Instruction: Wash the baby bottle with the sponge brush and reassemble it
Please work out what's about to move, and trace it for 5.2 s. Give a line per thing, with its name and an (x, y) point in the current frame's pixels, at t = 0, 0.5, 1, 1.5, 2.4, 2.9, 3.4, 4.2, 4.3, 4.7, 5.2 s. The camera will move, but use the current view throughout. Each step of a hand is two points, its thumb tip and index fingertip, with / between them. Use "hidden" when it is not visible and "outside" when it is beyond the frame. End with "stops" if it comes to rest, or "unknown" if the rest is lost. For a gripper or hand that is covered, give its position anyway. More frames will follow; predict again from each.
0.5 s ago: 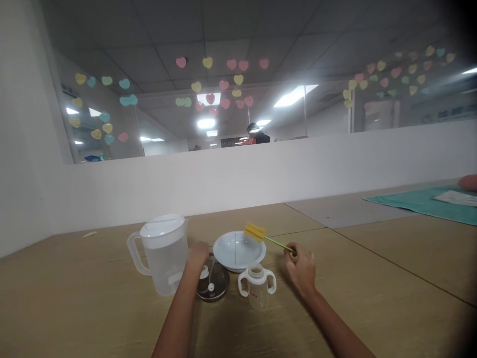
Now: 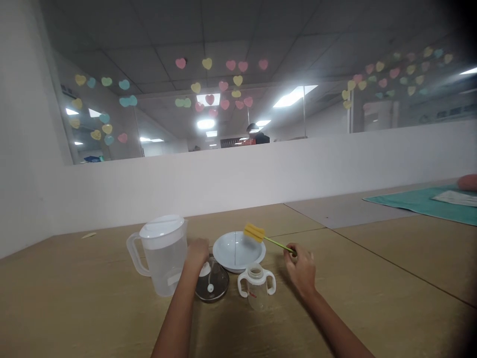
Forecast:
yellow sponge brush with green handle: (269, 240) (269, 241) (271, 240) (277, 245) (263, 249) (291, 237) (284, 256) (283, 258) (282, 258) (278, 256) (278, 256)
clear baby bottle with white handles: (256, 285) (256, 285) (257, 288) (245, 245) (237, 241) (221, 233) (265, 282) (260, 282) stops
white bottle collar with nipple: (204, 270) (200, 278) stops
thin wire straw brush: (235, 248) (235, 248) (235, 248) (235, 248) (235, 248) (235, 248) (235, 248) (233, 240) (234, 240) (243, 242) (256, 245)
right hand: (287, 250)/(286, 250) (287, 250)/(285, 250) (288, 250)/(287, 250) (293, 252)/(293, 252) (278, 256)/(273, 251) (303, 252)/(301, 250) (298, 264)/(296, 265) (292, 262)/(291, 263) (292, 258)/(290, 260) (282, 244)/(275, 239) (287, 238)/(281, 241)

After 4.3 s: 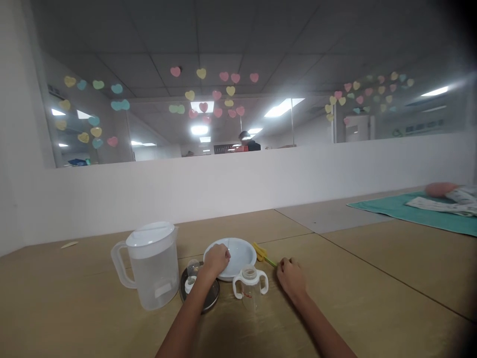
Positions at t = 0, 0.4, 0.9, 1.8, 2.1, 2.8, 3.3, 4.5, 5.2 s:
yellow sponge brush with green handle: (273, 264) (263, 261) stops
bottle straw with white weight: (199, 287) (199, 287) (199, 287) (198, 289) (196, 291) (240, 239) (244, 249) (249, 243) (257, 255)
thin wire straw brush: (225, 246) (232, 249) (244, 253) stops
left hand: (227, 257)/(229, 258) (245, 254)/(252, 250) (201, 262)/(204, 259) (202, 275)/(204, 275) (195, 274)/(201, 272) (235, 239)/(242, 239) (241, 243)/(247, 243) (246, 241)/(250, 241) (256, 250)/(260, 252)
right hand: (282, 263)/(280, 266) (272, 249)/(265, 244) (276, 243)/(271, 246) (275, 245)/(273, 246) (277, 245)/(274, 247) (281, 243)/(280, 250) (278, 244)/(278, 251) (279, 243)/(280, 247) (272, 247)/(270, 251)

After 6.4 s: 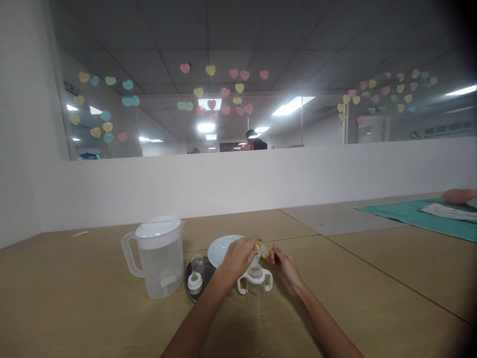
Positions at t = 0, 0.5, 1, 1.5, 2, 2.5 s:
bottle straw with white weight: (259, 253) (230, 234) (234, 250) (233, 252) (245, 241) (256, 271)
left hand: (256, 251)/(261, 241) (230, 232)/(233, 232) (228, 249)/(233, 251) (234, 246)/(237, 249) (247, 229)/(248, 230) (254, 259)/(256, 259)
right hand: (273, 244)/(272, 260) (298, 244)/(292, 258) (277, 253)/(274, 266) (272, 255)/(271, 268) (269, 256)/(271, 270) (266, 257)/(267, 268)

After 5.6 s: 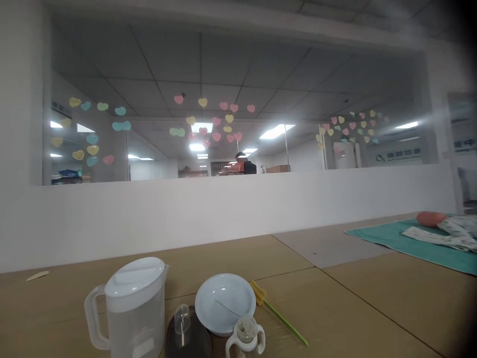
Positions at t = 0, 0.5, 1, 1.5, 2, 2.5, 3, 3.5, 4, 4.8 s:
clear baby bottle with white handles: (245, 342) (245, 342) (243, 346) (240, 350) (239, 352) (239, 355) (241, 355) (240, 353) stops
white bottle collar with nipple: hidden outside (246, 328) (243, 324) (241, 325) (241, 326) (241, 326) (240, 323) (241, 323) (243, 327)

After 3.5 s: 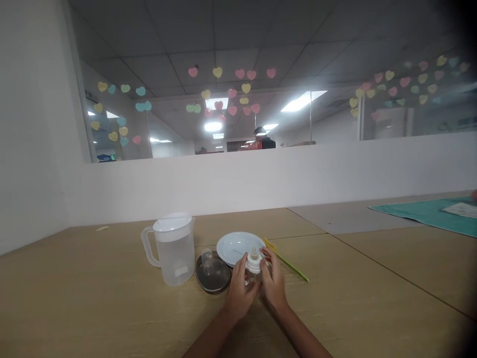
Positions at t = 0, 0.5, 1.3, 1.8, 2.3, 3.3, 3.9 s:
white bottle collar with nipple: (254, 259) (255, 260) (256, 261) (255, 260) (261, 270) (256, 259) (258, 264)
clear bottle cap: (206, 260) (206, 260) (208, 259) (209, 259) (259, 261) stops
left hand: (256, 280)/(249, 254) (254, 279)/(250, 257) (219, 260)/(215, 242) (211, 256)/(206, 246) (257, 283)/(258, 276) (251, 274)/(248, 252) (253, 277)/(247, 254)
right hand: (263, 259)/(262, 249) (250, 260)/(260, 256) (252, 262)/(255, 255) (251, 262)/(255, 252) (257, 271)/(264, 252) (251, 261)/(255, 252) (253, 264)/(257, 249)

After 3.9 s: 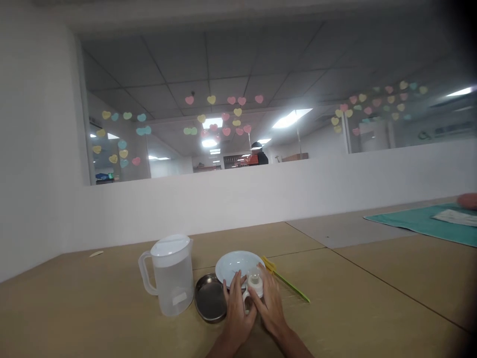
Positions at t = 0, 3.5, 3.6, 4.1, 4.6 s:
white bottle collar with nipple: (255, 282) (247, 282) (248, 281) (246, 276) (248, 275)
right hand: (250, 283)/(253, 266) (247, 249)/(254, 208) (241, 258)/(247, 227) (240, 285)/(237, 271) (254, 269)/(252, 249)

